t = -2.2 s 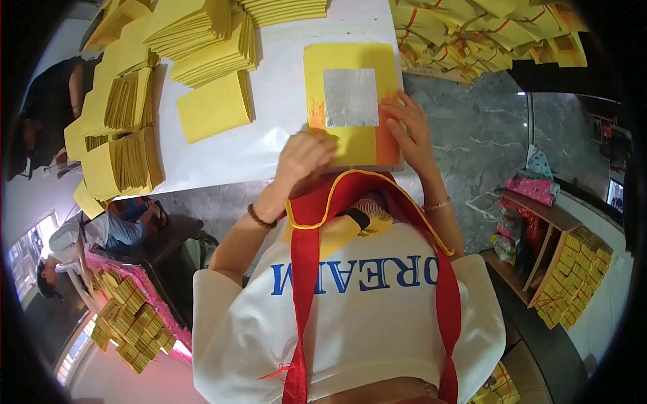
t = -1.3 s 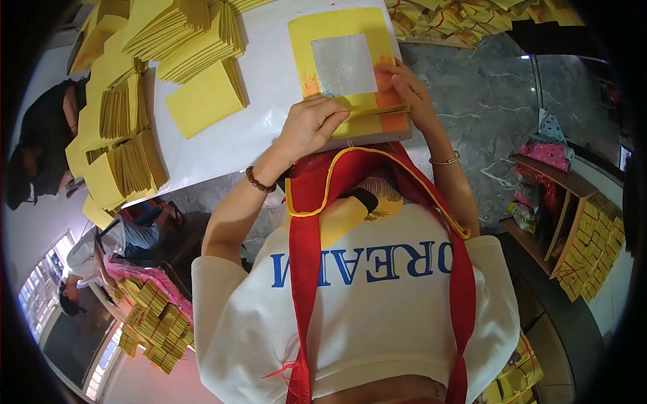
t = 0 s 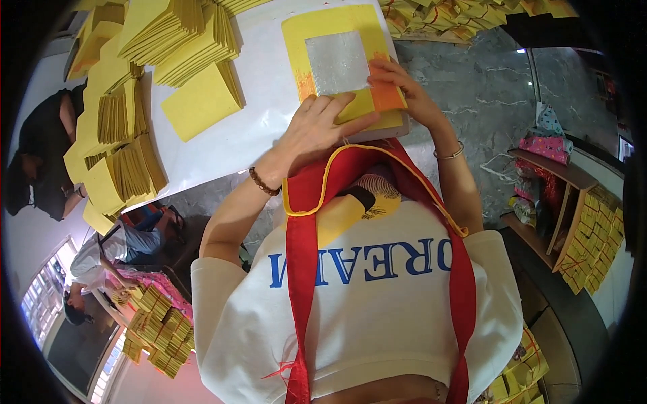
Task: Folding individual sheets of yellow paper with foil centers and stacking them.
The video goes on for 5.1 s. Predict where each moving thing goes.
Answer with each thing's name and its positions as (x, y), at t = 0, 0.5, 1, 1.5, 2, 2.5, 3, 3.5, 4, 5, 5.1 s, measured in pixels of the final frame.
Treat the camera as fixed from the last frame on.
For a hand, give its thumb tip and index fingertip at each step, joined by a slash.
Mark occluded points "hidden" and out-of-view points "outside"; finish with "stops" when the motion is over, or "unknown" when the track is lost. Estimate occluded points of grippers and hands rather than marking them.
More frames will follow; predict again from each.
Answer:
yellow paper sheet with foil center: (338, 66) (338, 65) (339, 64) (337, 62) (337, 63) (337, 62) (339, 70) (342, 82) (343, 75) stops
left hand: (352, 132)/(360, 113) (343, 138)/(355, 114) (344, 132)/(353, 113) (340, 114)/(341, 113) (340, 120)/(341, 118) (340, 116)/(339, 99) (306, 102)/(324, 84) (316, 118)/(317, 103) (308, 86)/(306, 86) (354, 95)/(351, 60) (350, 93)/(350, 60)
right hand: (381, 101)/(370, 83) (391, 90)/(384, 83) (393, 91)/(384, 84) (391, 87)/(383, 84) (391, 87)/(382, 82) (381, 94)/(374, 76) (379, 92)/(377, 81) (385, 124)/(382, 108) (379, 86)/(379, 66) (349, 91)/(348, 56) (344, 91)/(348, 56)

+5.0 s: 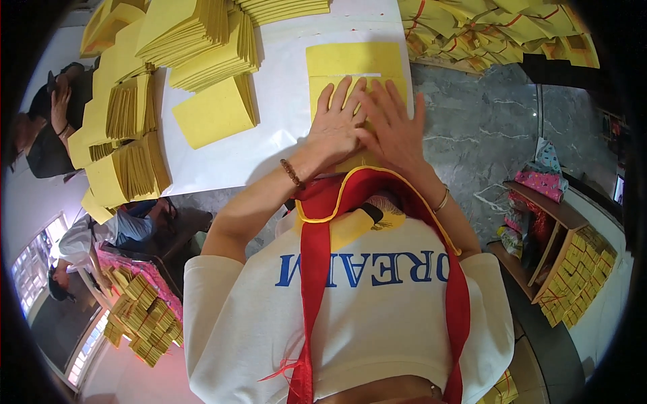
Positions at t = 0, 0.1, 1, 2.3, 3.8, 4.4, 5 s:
yellow paper sheet with foil center: (359, 107) (360, 108) (266, 107) (212, 112) stops
yellow paper sheet with foil center: (354, 58) (354, 58) (354, 58) (359, 104) (356, 101) (359, 98) (359, 113)
left hand: (366, 128)/(369, 94) (363, 127)/(368, 94) (251, 128)/(250, 103) (336, 162)/(344, 146) (345, 145)/(340, 145) (323, 143)/(341, 121) (321, 128)/(319, 121)
right hand: (363, 128)/(368, 94) (357, 126)/(367, 92) (435, 101)/(433, 87) (391, 127)/(393, 117) (415, 115)/(396, 106) (397, 134)/(392, 121) (386, 143)/(386, 126)

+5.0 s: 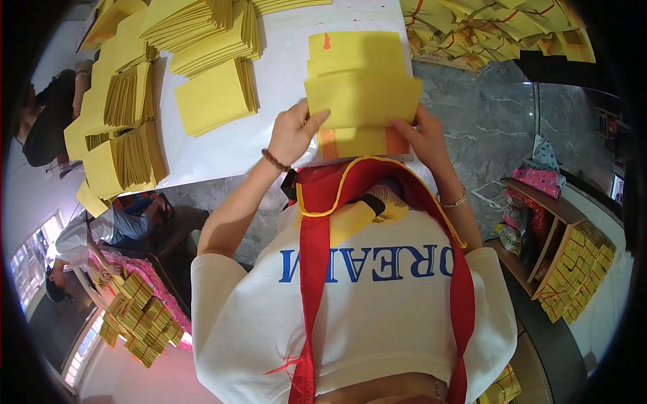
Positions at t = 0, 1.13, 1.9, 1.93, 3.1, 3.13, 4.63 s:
yellow paper sheet with foil center: (362, 100) (360, 88) (359, 91) (359, 90) (222, 96) (222, 94) (215, 94)
yellow paper sheet with foil center: (355, 45) (355, 45) (355, 45) (355, 45) (355, 45) (355, 45) (358, 91)
left hand: (325, 112)/(322, 107) (365, 105)/(362, 74) (346, 127)/(358, 90) (347, 125)/(359, 89) (219, 125)/(228, 94) (220, 125)/(228, 94) (356, 133)/(356, 131)
right hand: (389, 129)/(389, 113) (393, 93)/(401, 76) (360, 105)/(364, 77) (362, 104)/(366, 76) (432, 107)/(431, 98) (431, 106)/(430, 98) (400, 104)/(401, 93)

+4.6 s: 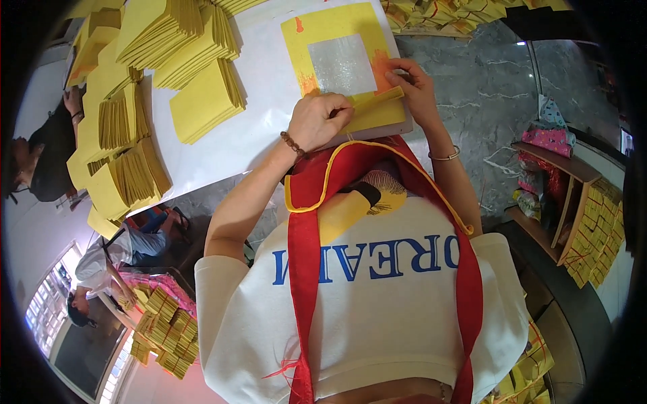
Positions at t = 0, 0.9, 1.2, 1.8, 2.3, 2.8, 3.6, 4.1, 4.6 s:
yellow paper sheet with foil center: (342, 69) (344, 67) (343, 66) (342, 76) (337, 72) (332, 73) (330, 74) (333, 68) (194, 100)
left hand: (347, 111)/(346, 110) (328, 126)/(328, 80) (307, 103)/(322, 82) (307, 95)/(305, 92) (303, 88)/(301, 89) (350, 91)/(346, 55) (317, 88)/(314, 52) (333, 91)/(340, 64) (190, 125)/(191, 97)
right hand: (387, 74)/(387, 63) (389, 97)/(382, 85) (395, 94)/(387, 83) (375, 91)/(375, 82) (373, 75)/(375, 63) (373, 72)/(375, 62) (327, 90)/(328, 51) (393, 37)/(394, 19) (406, 54)/(404, 46)

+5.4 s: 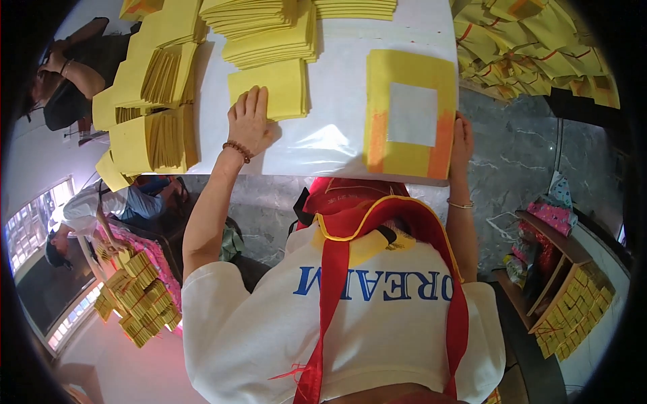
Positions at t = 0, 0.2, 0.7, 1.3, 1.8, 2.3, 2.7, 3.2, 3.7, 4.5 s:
yellow paper sheet with foil center: (412, 115) (412, 115) (412, 115) (408, 112) (399, 108) (407, 107) stops
stack of yellow foil-centered paper: (411, 119) (411, 119) (411, 119) (407, 117) (398, 112) (406, 111) (408, 76) stops
left hand: (264, 122)/(263, 88) (264, 119)/(259, 90) (260, 125)/(268, 88) (372, 112)/(365, 92) (366, 108)/(356, 88) (366, 117)/(357, 96) (382, 161)/(386, 144) (379, 133)/(373, 134) (376, 125)/(373, 128) (395, 158)/(412, 143)
right hand: (458, 120)/(452, 113) (454, 120)/(448, 112) (463, 115)/(453, 104) (436, 121)/(441, 106) (432, 109)/(447, 92) (441, 106)/(450, 86) (428, 126)/(424, 120) (450, 116)/(428, 123) (448, 115)/(430, 112) (431, 133)/(428, 120)

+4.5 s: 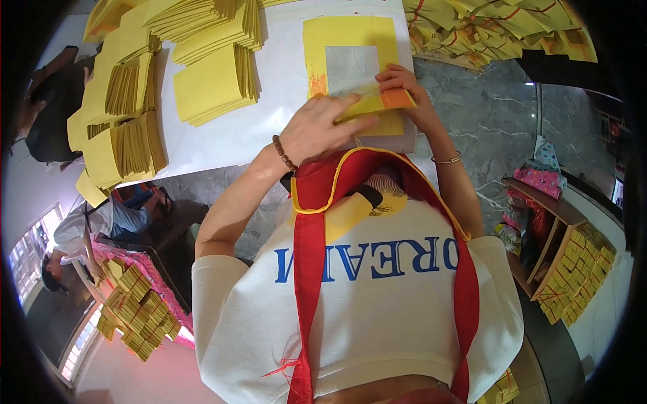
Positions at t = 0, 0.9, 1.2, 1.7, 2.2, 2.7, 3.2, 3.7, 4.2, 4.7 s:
yellow paper sheet with foil center: (353, 73) (350, 71) (353, 72) (356, 100) (360, 84) (353, 87) (354, 87) (352, 89) (352, 86) (299, 78)
left hand: (347, 129)/(361, 110) (339, 110)/(341, 101) (330, 113)/(332, 82) (317, 133)/(329, 117) (325, 103)/(320, 98) (323, 104)/(316, 94) (342, 95)/(337, 60) (361, 108)/(368, 79) (352, 121)/(361, 88) (281, 97)/(293, 70)
right hand: (386, 100)/(381, 87) (395, 83)/(388, 77) (387, 93)/(386, 82) (395, 134)/(399, 124) (385, 101)/(389, 87) (381, 98)/(387, 79) (380, 97)/(386, 78) (360, 107)/(369, 74) (359, 108)/(369, 73) (417, 76)/(406, 60)

